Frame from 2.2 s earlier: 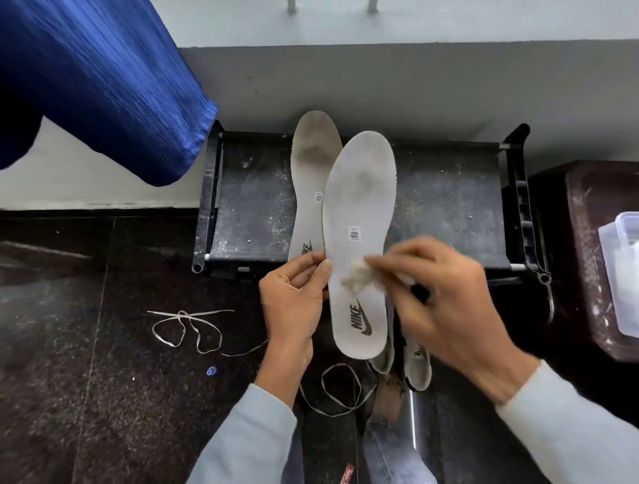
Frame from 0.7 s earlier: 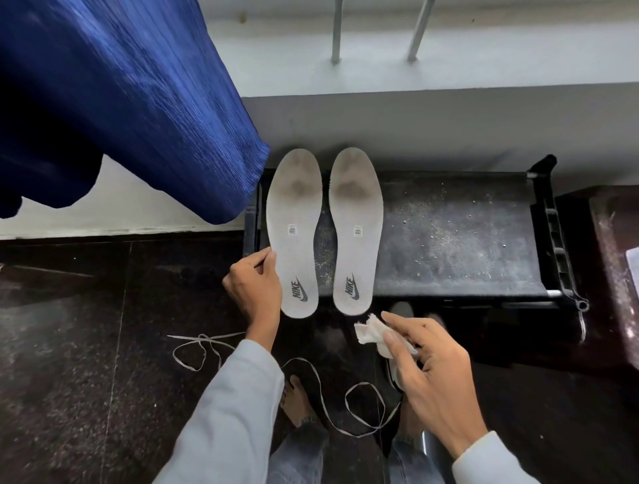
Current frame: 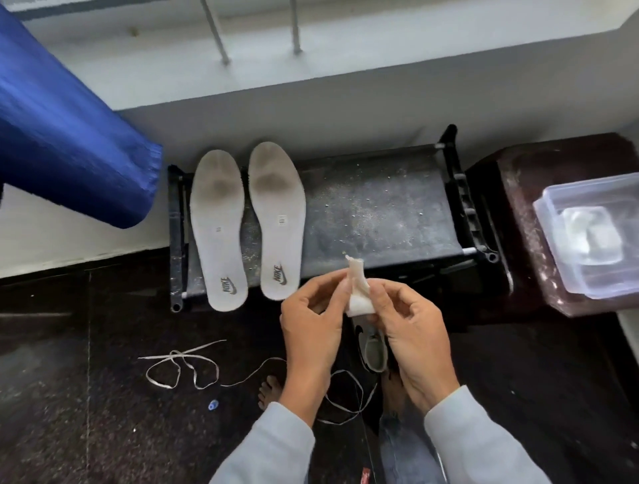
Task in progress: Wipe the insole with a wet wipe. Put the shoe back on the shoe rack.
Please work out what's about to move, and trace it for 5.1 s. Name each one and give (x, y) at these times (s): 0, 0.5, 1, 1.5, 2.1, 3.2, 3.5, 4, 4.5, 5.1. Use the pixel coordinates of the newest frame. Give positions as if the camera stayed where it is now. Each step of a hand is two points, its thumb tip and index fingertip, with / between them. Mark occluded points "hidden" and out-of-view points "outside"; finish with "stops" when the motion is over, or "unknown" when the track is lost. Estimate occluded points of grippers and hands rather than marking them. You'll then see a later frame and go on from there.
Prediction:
crumpled white wet wipe: (357, 287) (548, 282) (600, 232) (587, 235) stops
white Nike sneaker, left-foot: hidden (379, 320) (379, 320) (379, 320) (379, 320) (370, 328) (369, 328) (384, 363) (429, 366) (353, 210)
left hand: (351, 281)/(352, 271) (563, 279)/(553, 265) (585, 245)/(584, 237) (571, 244)/(576, 237) (528, 268)/(542, 257) (370, 348)/(356, 342) (365, 354)/(359, 349) (387, 397)/(387, 394) (460, 433)/(418, 391) (370, 241)/(365, 260)
right hand: (372, 286)/(364, 283) (579, 286)/(574, 280) (627, 236)/(635, 236) (626, 238)/(624, 238) (609, 257)/(606, 250) (381, 351)/(386, 340) (381, 352)/(384, 341) (409, 390)/(404, 385) (492, 436)/(475, 393) (400, 230)/(386, 223)

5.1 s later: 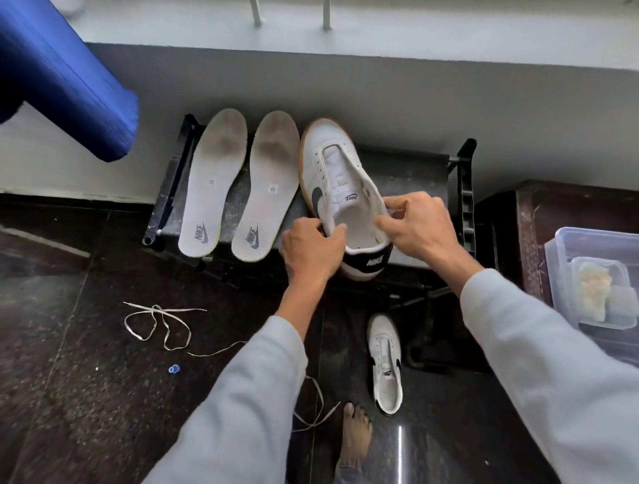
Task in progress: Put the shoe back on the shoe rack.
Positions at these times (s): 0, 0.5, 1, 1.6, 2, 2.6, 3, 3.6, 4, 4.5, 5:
white Nike sneaker, right-foot: (385, 363) (385, 363) (385, 363) (384, 362) (393, 388) (468, 379) (459, 203) (443, 203) stops
left hand: (343, 221)/(335, 242) (345, 221)/(336, 253) (344, 383)/(348, 386) (382, 386)/(373, 378) (380, 412)/(385, 402) (467, 400)/(459, 351) (442, 225)/(444, 190) (445, 218)/(439, 178) (352, 198)/(310, 176) (342, 215)/(320, 187) (334, 203)/(324, 173)
right hand: (377, 217)/(366, 209) (404, 216)/(400, 219) (421, 403)/(415, 407) (392, 388)/(395, 384) (408, 416)/(409, 415) (516, 455)/(496, 402) (482, 240)/(488, 260) (476, 221)/(484, 212) (382, 191)/(389, 162) (383, 204)/(378, 197) (382, 195)/(371, 191)

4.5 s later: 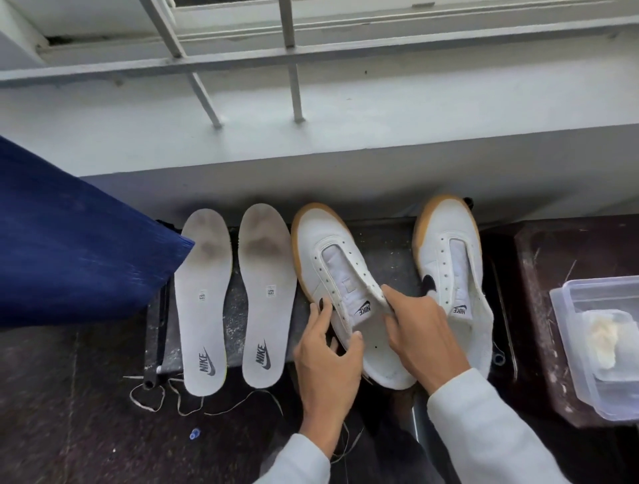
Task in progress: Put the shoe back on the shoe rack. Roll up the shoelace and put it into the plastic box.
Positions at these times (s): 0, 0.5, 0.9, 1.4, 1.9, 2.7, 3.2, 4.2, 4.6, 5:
white Nike sneaker, right-foot: (454, 289) (454, 289) (454, 289) (454, 289) (456, 289) (439, 281) (449, 313) stops
white shoelace: (270, 394) (270, 394) (270, 394) (270, 394) (270, 394) (270, 394) (270, 394) (270, 394) (270, 394) (299, 454)
left hand: (356, 333)/(324, 296) (346, 327)/(327, 285) (348, 316)/(335, 273) (428, 299)/(418, 276) (445, 321)/(440, 308) (427, 317)/(427, 303) (471, 369)/(447, 327) outside outside/(329, 475) (335, 474)/(329, 452)
right hand: (397, 317)/(393, 317) (396, 310)/(383, 307) (394, 308)/(381, 308) (474, 306)/(488, 278) (474, 321)/(473, 299) (473, 309)/(465, 284) (481, 340)/(488, 299) outside (365, 449)/(361, 445) (362, 438)/(362, 436)

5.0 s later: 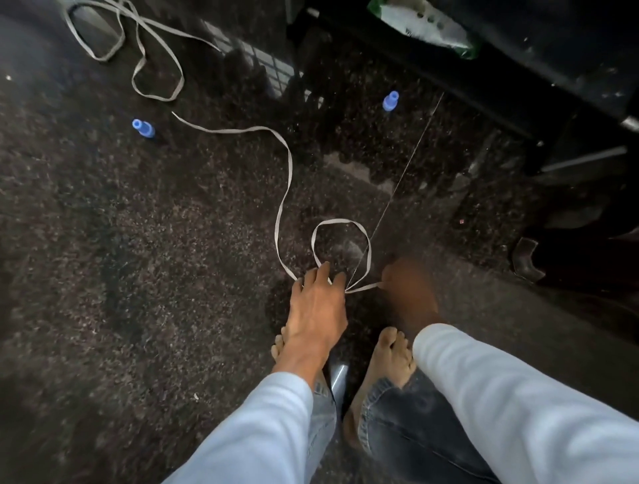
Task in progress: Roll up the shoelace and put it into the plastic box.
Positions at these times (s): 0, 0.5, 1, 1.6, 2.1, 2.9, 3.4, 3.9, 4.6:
left hand: (336, 293)/(340, 264) (378, 296)/(382, 259) unknown
right hand: (383, 288)/(386, 285) (433, 300)/(414, 298) unknown

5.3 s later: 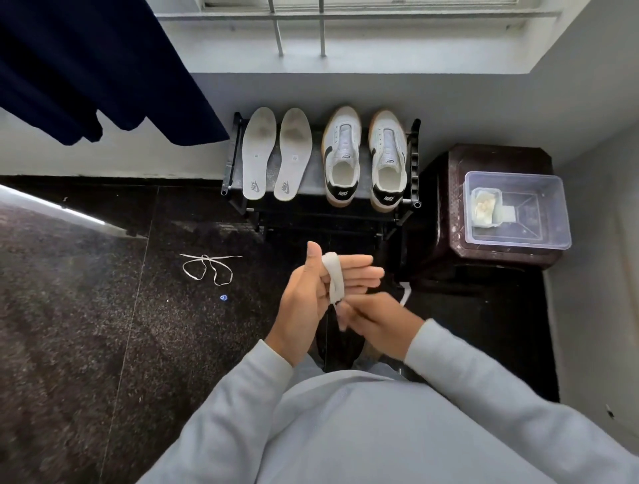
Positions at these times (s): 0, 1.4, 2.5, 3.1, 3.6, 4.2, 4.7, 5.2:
white shoelace: (334, 277) (291, 281) (285, 265) (419, 248) (526, 226) (539, 208) (517, 215) (518, 210)
left hand: (309, 244)/(368, 265) (281, 240)/(307, 294) (271, 244)/(307, 242) (422, 239)/(440, 250) (546, 229)/(546, 231) (545, 192)/(547, 197) (516, 203)/(512, 209) (519, 193)/(522, 191)
right hand: (343, 306)/(341, 323) (309, 289)/(288, 293) (284, 284)/(287, 278) (420, 263)/(425, 266) (527, 242)/(536, 243) (551, 206)/(559, 206) (524, 212)/(526, 211) (523, 211)/(529, 209)

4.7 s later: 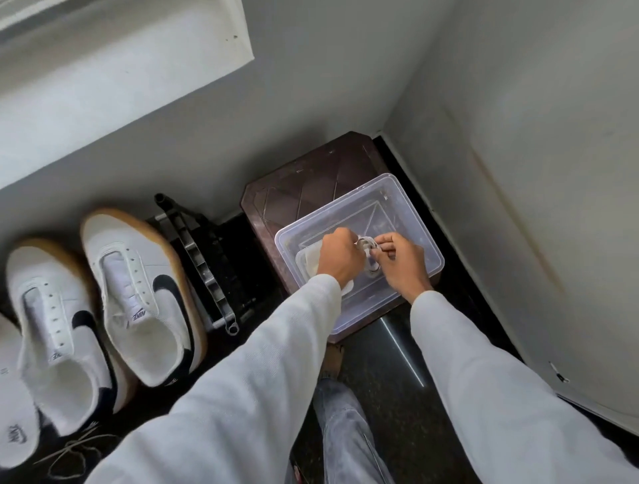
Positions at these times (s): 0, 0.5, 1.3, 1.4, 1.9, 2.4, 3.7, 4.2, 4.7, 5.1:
white shoelace: (70, 451) (70, 451) (70, 451) (70, 451) (70, 451) (70, 451) outside outside outside outside
left hand: (356, 248)/(358, 254) (348, 250)/(353, 237) outside outside outside outside outside outside outside unknown
right hand: (373, 249)/(376, 243) (371, 255)/(377, 242) outside/(269, 448) outside/(249, 478) outside outside outside outside outside unknown

